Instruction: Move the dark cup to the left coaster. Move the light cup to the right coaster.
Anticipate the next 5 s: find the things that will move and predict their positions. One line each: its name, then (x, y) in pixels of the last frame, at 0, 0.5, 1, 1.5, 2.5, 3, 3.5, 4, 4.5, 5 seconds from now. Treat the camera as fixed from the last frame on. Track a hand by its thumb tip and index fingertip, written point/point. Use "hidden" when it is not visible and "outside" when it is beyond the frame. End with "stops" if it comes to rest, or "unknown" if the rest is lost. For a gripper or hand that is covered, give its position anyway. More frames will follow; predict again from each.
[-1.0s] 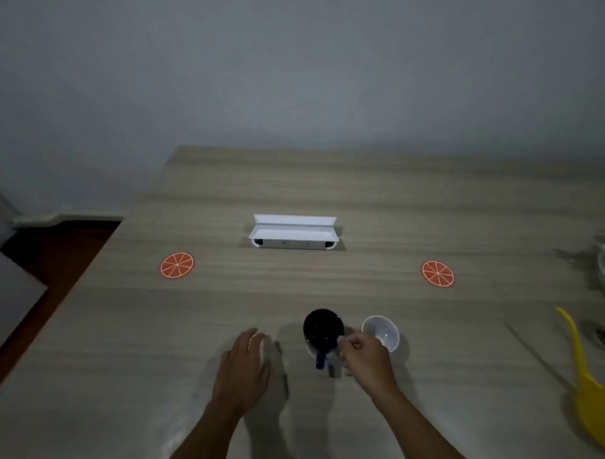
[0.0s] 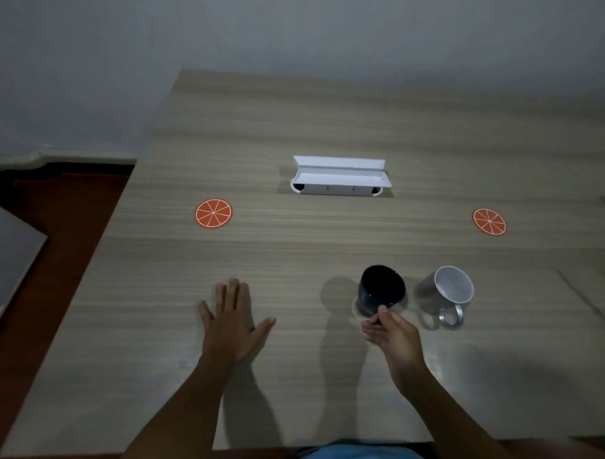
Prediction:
dark blue mug: (380, 291) (307, 263) (234, 207) (204, 189) (210, 191) (209, 193) stops
left hand: (273, 315)/(241, 281) (238, 284)/(210, 260) (232, 276)/(204, 255) (231, 274)/(204, 256) (230, 274)/(204, 256) (229, 274)/(204, 256) (229, 275)/(204, 257) (243, 283)/(221, 266) (345, 328)/(334, 306) (411, 340)/(393, 301)
right hand: (381, 310)/(372, 323) (317, 279)/(308, 294) (243, 221)/(236, 236) (210, 204)/(202, 215) (209, 206)/(199, 216) (209, 209)/(198, 220) (205, 207)/(202, 214) (288, 252)/(279, 257) (415, 320)/(410, 324) (471, 318)/(472, 319)

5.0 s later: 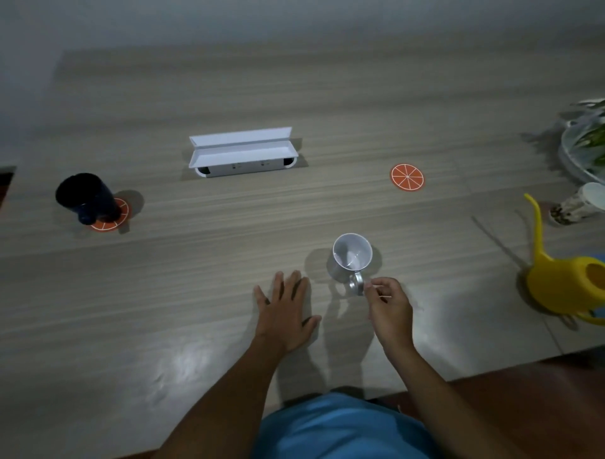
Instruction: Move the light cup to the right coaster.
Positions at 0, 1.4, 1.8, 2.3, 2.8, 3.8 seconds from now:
light silver mug: (352, 257) (441, 184) (431, 156) stops
left hand: (319, 313)/(303, 276) (403, 224)/(373, 201) (400, 226)/(372, 202) (399, 226)/(372, 201) (398, 227)/(372, 201) (401, 222)/(374, 199)
right hand: (367, 283)/(369, 284) (448, 202)/(438, 206) (439, 177)/(432, 178) (433, 175)/(426, 175) (431, 179)/(423, 179) (428, 180)/(429, 179)

